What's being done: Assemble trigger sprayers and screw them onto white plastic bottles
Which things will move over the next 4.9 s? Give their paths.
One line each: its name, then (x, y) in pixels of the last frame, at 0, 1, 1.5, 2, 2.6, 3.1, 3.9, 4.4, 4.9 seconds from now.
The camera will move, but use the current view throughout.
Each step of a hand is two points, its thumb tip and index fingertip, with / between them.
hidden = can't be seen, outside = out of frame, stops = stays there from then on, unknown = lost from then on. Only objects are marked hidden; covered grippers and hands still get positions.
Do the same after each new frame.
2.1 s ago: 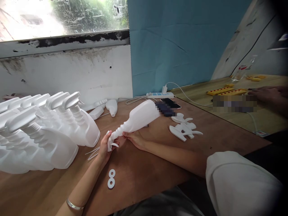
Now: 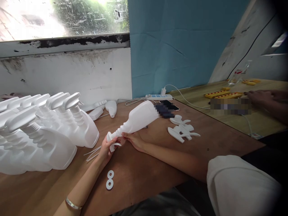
white plastic bottle: (139, 118) (138, 117) (136, 116) (140, 119) (140, 120) (137, 122) (140, 126) (139, 126) (138, 122)
white trigger sprayer with tube: (112, 142) (112, 142) (111, 146) (113, 147) (111, 145) (108, 142) (110, 144) (111, 148) (111, 149)
right hand: (123, 134)/(123, 130) (123, 134)/(123, 130) (124, 135)/(123, 129) (151, 117)/(151, 100) (149, 121)/(145, 104) (145, 116)/(146, 113) (148, 118)/(147, 120) (150, 123)/(147, 115) (147, 116)/(142, 110)

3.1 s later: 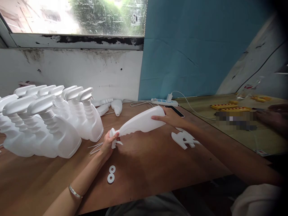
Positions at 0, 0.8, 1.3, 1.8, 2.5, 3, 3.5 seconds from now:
white plastic bottle: (144, 122) (146, 127) (146, 126) (145, 122) (135, 124) (129, 122) (135, 120)
white trigger sprayer with tube: (114, 138) (116, 139) (115, 144) (116, 144) (115, 159) (115, 156) (123, 148)
left hand: (120, 132)/(117, 133) (120, 130)/(118, 134) (118, 131)/(119, 135) (124, 134)/(123, 135) (126, 154)/(124, 152) (128, 147)/(128, 147) (127, 136)/(134, 150)
right hand: (152, 117)/(154, 115) (155, 119)/(153, 122) (157, 124)/(154, 117) (155, 117)/(150, 111) (145, 118)/(138, 110) (130, 144)/(121, 147) (126, 134)/(123, 134)

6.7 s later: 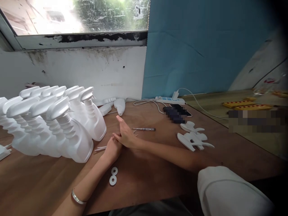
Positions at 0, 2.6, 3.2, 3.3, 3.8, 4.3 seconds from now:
white trigger sprayer head: (186, 142) (186, 142) (185, 141) (183, 142) (152, 166) (132, 156)

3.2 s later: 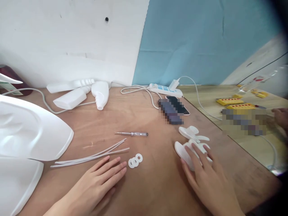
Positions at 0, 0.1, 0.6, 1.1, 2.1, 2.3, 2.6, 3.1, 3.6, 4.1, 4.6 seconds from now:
white trigger sprayer head: (184, 154) (182, 155) (139, 198) (110, 183) (121, 183) (120, 183) (121, 183) (123, 181) (124, 179) (123, 180) (122, 177)
white ring washer: (132, 163) (132, 163) (132, 163) (131, 163) (118, 180) (116, 181) (116, 182) (117, 181) (119, 179) (119, 180) (119, 176)
left hand: (112, 186)/(130, 172) (114, 188)/(131, 172) outside/(128, 171) (113, 186)/(116, 176) (130, 185)/(127, 180) (129, 185)/(127, 178) (129, 185)/(128, 179) (126, 187)/(124, 173) (121, 182)/(122, 177) (122, 187)/(122, 181) (121, 180)/(122, 173)
right hand: (185, 161)/(186, 145) (183, 164)/(181, 150) (148, 208)/(144, 205) (138, 166)/(133, 158) (123, 185)/(117, 169) (121, 190)/(115, 169) (124, 188)/(116, 177) (126, 185)/(117, 185) (127, 185)/(119, 179) (128, 186)/(119, 180) (129, 184)/(121, 168)

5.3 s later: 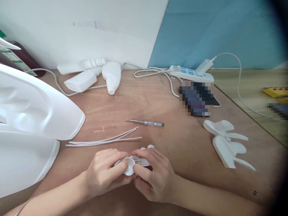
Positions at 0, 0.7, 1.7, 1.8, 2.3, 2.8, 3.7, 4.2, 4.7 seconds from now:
white trigger sprayer head: (133, 165) (133, 165) (129, 152) (129, 152) (125, 152) (125, 153) (124, 153) (125, 150) (132, 174)
white ring washer: (129, 166) (130, 167) (126, 152) (125, 152) (125, 152) hidden hidden hidden hidden
thin white dip tube: (104, 142) (104, 142) (218, 107) (205, 108) (177, 100) (203, 125) (155, 109) (140, 96) (113, 113)
left hand: (134, 172)/(131, 168) (135, 172)/(131, 166) (132, 160)/(126, 147) (132, 159)/(128, 148) (131, 158)/(131, 149) (130, 158)/(130, 151) (130, 158)/(130, 151) (132, 160)/(130, 145) (135, 195)/(125, 156)
right hand: (140, 173)/(131, 168) (151, 156)/(143, 149) (153, 137)/(153, 137) (149, 140)/(150, 141) (132, 149)/(127, 148) (131, 154)/(124, 154) (129, 151)/(121, 155) (127, 145)/(121, 149) (120, 139)/(127, 153)

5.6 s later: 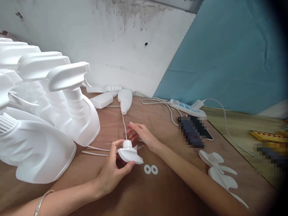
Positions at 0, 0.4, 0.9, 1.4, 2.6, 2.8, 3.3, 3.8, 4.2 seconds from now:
white trigger sprayer head: (130, 154) (130, 152) (124, 159) (123, 155) (123, 157) (124, 158) (123, 158) (124, 159) (123, 160)
white plastic bottle: (125, 100) (125, 100) (162, 120) (181, 142) (171, 137) stops
left hand: (132, 161)/(125, 143) (132, 159)/(125, 141) (126, 148)/(126, 146) (128, 151)/(126, 149) (134, 159)/(126, 145) (131, 154)/(127, 150) (132, 155)/(126, 153) (131, 154)/(126, 151) (129, 153)/(126, 149)
right hand: (128, 122)/(128, 128) (125, 100)/(127, 103) (150, 137)/(147, 131) (153, 155)/(148, 144) (152, 154)/(146, 147) (152, 154)/(146, 146) (152, 155)/(146, 143) stops

